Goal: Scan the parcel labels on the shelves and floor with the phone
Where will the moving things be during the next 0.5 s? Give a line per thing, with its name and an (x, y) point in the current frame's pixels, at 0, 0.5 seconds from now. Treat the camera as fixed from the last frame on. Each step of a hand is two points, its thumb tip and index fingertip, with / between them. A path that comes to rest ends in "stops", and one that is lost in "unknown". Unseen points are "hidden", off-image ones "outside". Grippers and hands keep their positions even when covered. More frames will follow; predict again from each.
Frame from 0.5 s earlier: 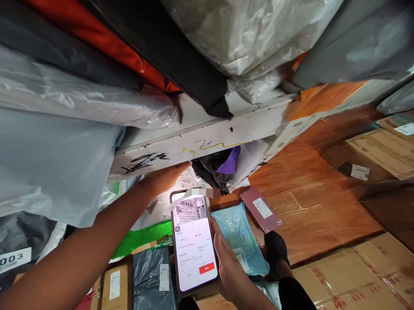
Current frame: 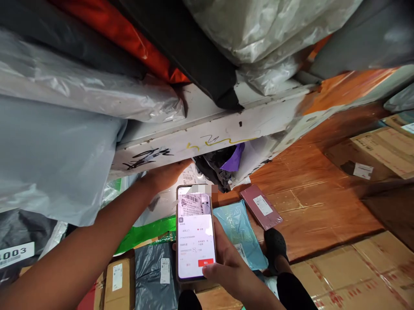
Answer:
smartphone: (195, 234) (203, 245)
left hand: (176, 166)/(194, 157) (182, 165)/(180, 166)
right hand: (203, 275)/(198, 214) (223, 265)/(198, 225)

